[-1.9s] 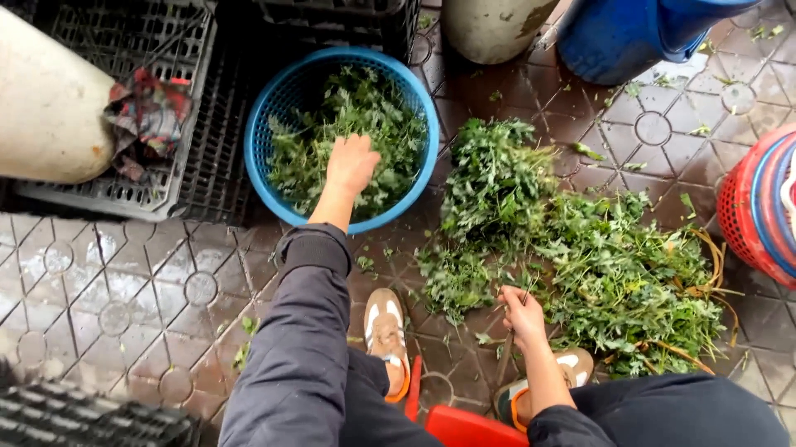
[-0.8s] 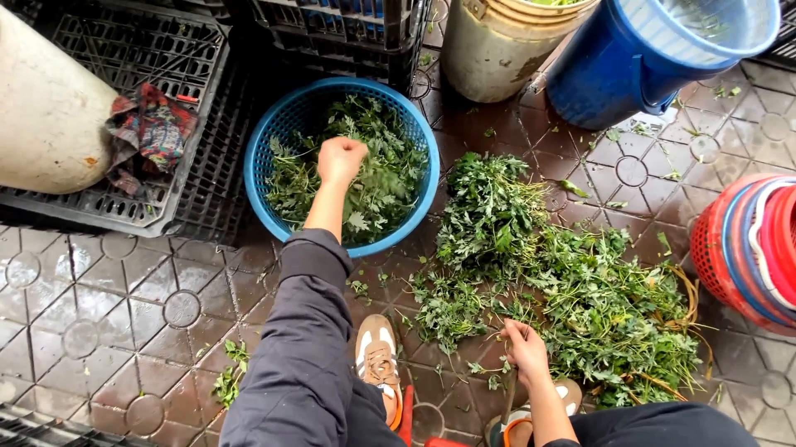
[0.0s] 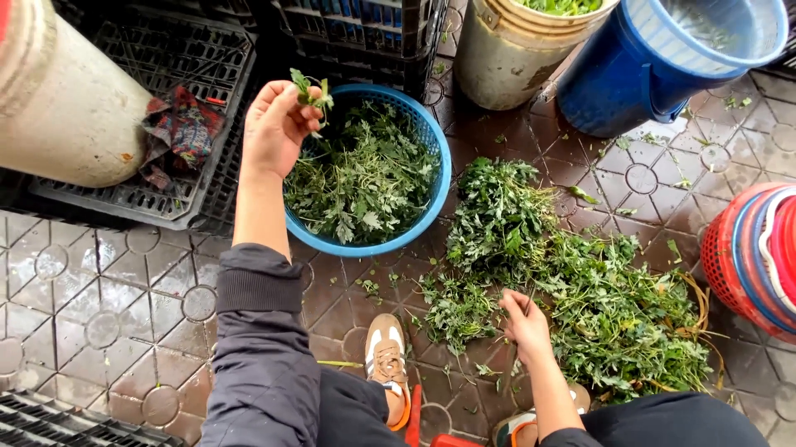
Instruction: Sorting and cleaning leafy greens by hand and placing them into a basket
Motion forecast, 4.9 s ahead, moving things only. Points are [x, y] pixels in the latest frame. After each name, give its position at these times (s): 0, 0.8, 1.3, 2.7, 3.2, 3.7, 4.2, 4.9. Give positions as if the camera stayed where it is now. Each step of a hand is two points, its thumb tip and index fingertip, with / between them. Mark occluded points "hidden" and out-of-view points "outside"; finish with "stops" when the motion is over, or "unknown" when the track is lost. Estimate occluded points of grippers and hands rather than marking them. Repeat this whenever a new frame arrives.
wooden-handled knife: [520, 348] [543, 370] [623, 359] [489, 345] [489, 350] [503, 366] [544, 363] [574, 362]
small leafy sprig: [310, 94] [405, 237] [421, 211] hidden hidden hidden hidden hidden
thin leafy sprig: hidden hidden hidden hidden hidden hidden [500, 338] [521, 318]
left hand: [296, 92]/[294, 96] [391, 232]/[400, 226] [383, 191]/[391, 180] [478, 297]/[480, 274] [498, 321]/[501, 297] [497, 309]/[497, 285] [499, 297]/[495, 274] [525, 329]/[523, 303]
right hand: [505, 295]/[502, 292] [517, 326]/[504, 324] [665, 325]/[654, 320] [478, 336]/[480, 330] [480, 338]/[483, 333] [472, 335]/[481, 336] [509, 342]/[517, 327] [542, 336]/[546, 326]

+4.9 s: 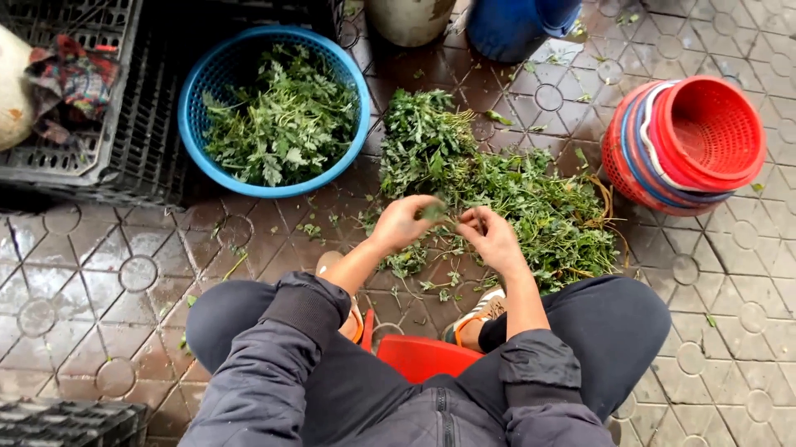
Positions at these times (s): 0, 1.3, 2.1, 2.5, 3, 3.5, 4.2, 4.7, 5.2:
wooden-handled knife: [486, 245] [500, 252] [499, 239] [492, 235] [473, 237] [428, 255] [475, 249] [475, 236] [466, 266]
thin leafy sprig: [438, 215] [452, 210] [456, 211] [454, 204] [439, 217] hidden hidden hidden hidden
left hand: [439, 220]/[437, 201] [443, 203]/[436, 203] [432, 225]/[441, 214] [449, 203]/[445, 200] [443, 202]/[433, 207] [327, 146]/[309, 115] [444, 211]/[441, 205] [458, 199]/[449, 201] [337, 134]/[316, 84]
right hand: [458, 228]/[461, 219] [474, 217]/[479, 210] [478, 226]/[483, 214] [501, 199]/[474, 197] [505, 188]/[492, 186] [415, 244]/[417, 244] [453, 224]/[455, 230] [496, 203]/[458, 203] [477, 220]/[471, 230]

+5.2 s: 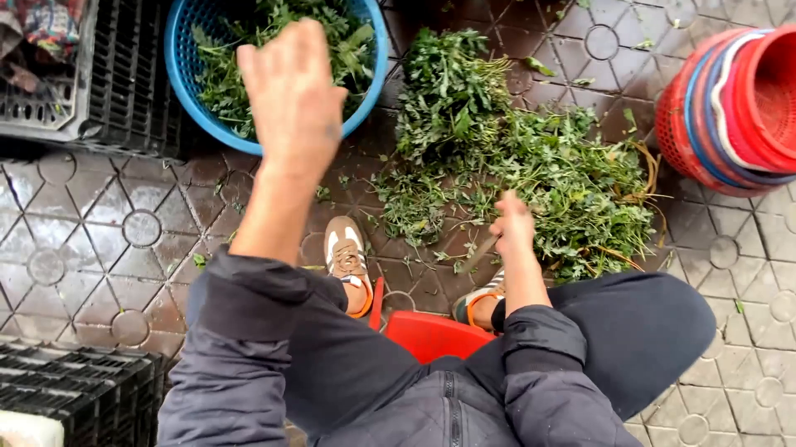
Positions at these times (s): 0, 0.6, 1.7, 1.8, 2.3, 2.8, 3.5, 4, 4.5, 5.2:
wooden-handled knife: [488, 243] [473, 223] [455, 240] [422, 232] [603, 234] [492, 174] [492, 226] [478, 209] [500, 227] [486, 243]
small heap of loose greens: [414, 205] [414, 205] [408, 203] [410, 195] [559, 186] hidden hidden hidden hidden hidden
bunch of leafy stems: hidden hidden hidden hidden [429, 107] [440, 116] [423, 171] stops
pale green leafy sprig: hidden hidden hidden hidden hidden hidden hidden [422, 168] [437, 180] [462, 174]
left hand: [349, 94]/[323, 28] [391, 164]/[384, 109] [367, 181]/[370, 130] [371, 180]/[374, 129] [394, 186]/[397, 134] [388, 179]/[391, 128] [365, 191]/[368, 143] [371, 179]/[371, 135] [418, 157]/[409, 156] [458, 177]/[451, 176]
right hand: [505, 194]/[497, 203] [439, 211]/[436, 201] [411, 235]/[408, 226] [389, 226]/[385, 215] [543, 221]/[539, 209] [481, 131]/[490, 138] [466, 220]/[467, 217] [452, 176]/[452, 174] [482, 180]/[482, 186] [480, 184]/[478, 170]

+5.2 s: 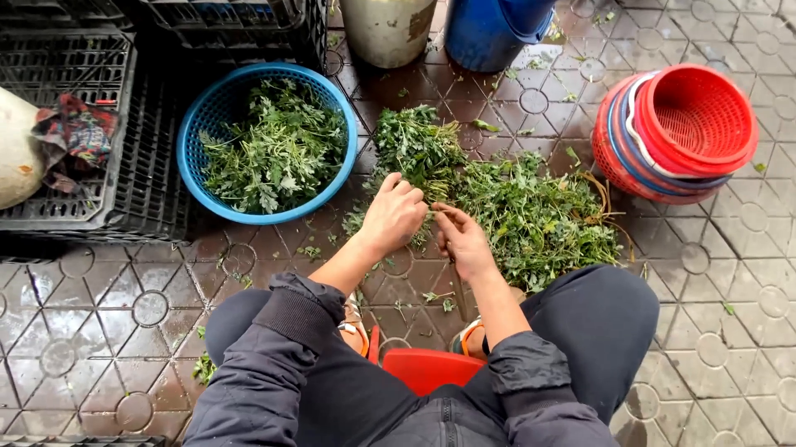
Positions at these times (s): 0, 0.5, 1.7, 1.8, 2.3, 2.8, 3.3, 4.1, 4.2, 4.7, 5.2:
wooden-handled knife: [454, 263] [479, 257] [475, 248] [484, 253] [493, 253] [463, 254] [449, 255] [468, 242] [450, 253] [434, 239] [472, 236]
pale green leafy sprig: [424, 209] [403, 199] hidden hidden hidden hidden hidden hidden hidden hidden hidden
long-stemmed leafy sprig: hidden hidden hidden [426, 214] [443, 221] [428, 205] [405, 202] [334, 146] [302, 140] hidden hidden
broad leafy sprig: hidden hidden hidden hidden hidden hidden hidden hidden hidden [390, 212] [422, 209]
left hand: [423, 213]/[416, 213] [398, 201]/[399, 200] [362, 182]/[362, 171] [379, 187]/[379, 181] [433, 224]/[452, 181] [423, 213]/[420, 217] [375, 177]/[371, 180] [338, 167]/[313, 146] [295, 163]/[255, 124] [319, 193]/[305, 157] [412, 208]/[412, 204]
right hand: [438, 213]/[437, 204] [511, 219]/[499, 226] [448, 220]/[449, 219] [453, 220]/[455, 219] [466, 232]/[464, 229] [463, 210]/[446, 204] [453, 206]/[442, 200] [507, 205]/[491, 211] [454, 211]/[453, 216] [408, 222]/[412, 220] [437, 222]/[436, 214]

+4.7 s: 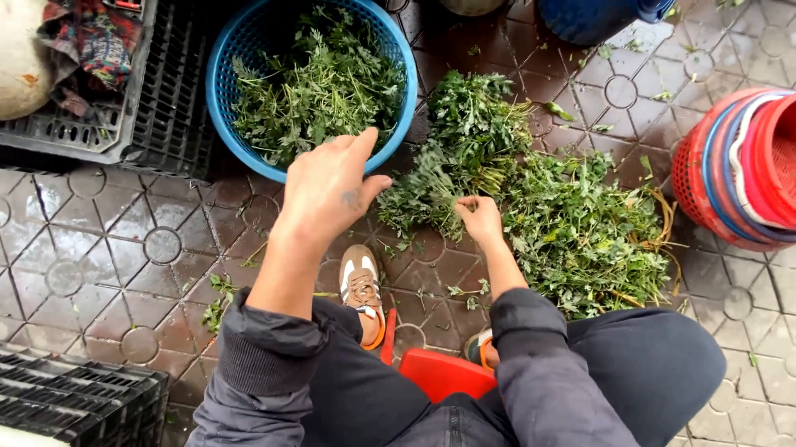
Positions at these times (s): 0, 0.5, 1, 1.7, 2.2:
wooden-handled knife: [479, 233] [541, 258] [508, 263] [491, 280] [508, 281]
broad leafy sprig: [435, 192] [489, 213] [451, 200] [462, 258] [475, 232]
left hand: [383, 182]/[373, 134] [476, 209]/[477, 204] [449, 205]/[441, 203] [479, 230]/[475, 230] [487, 212]/[488, 213]
right hand: [454, 208]/[458, 206] [504, 233]/[504, 224] [482, 250]/[491, 243] [522, 216]/[509, 213] [482, 247]/[480, 228]

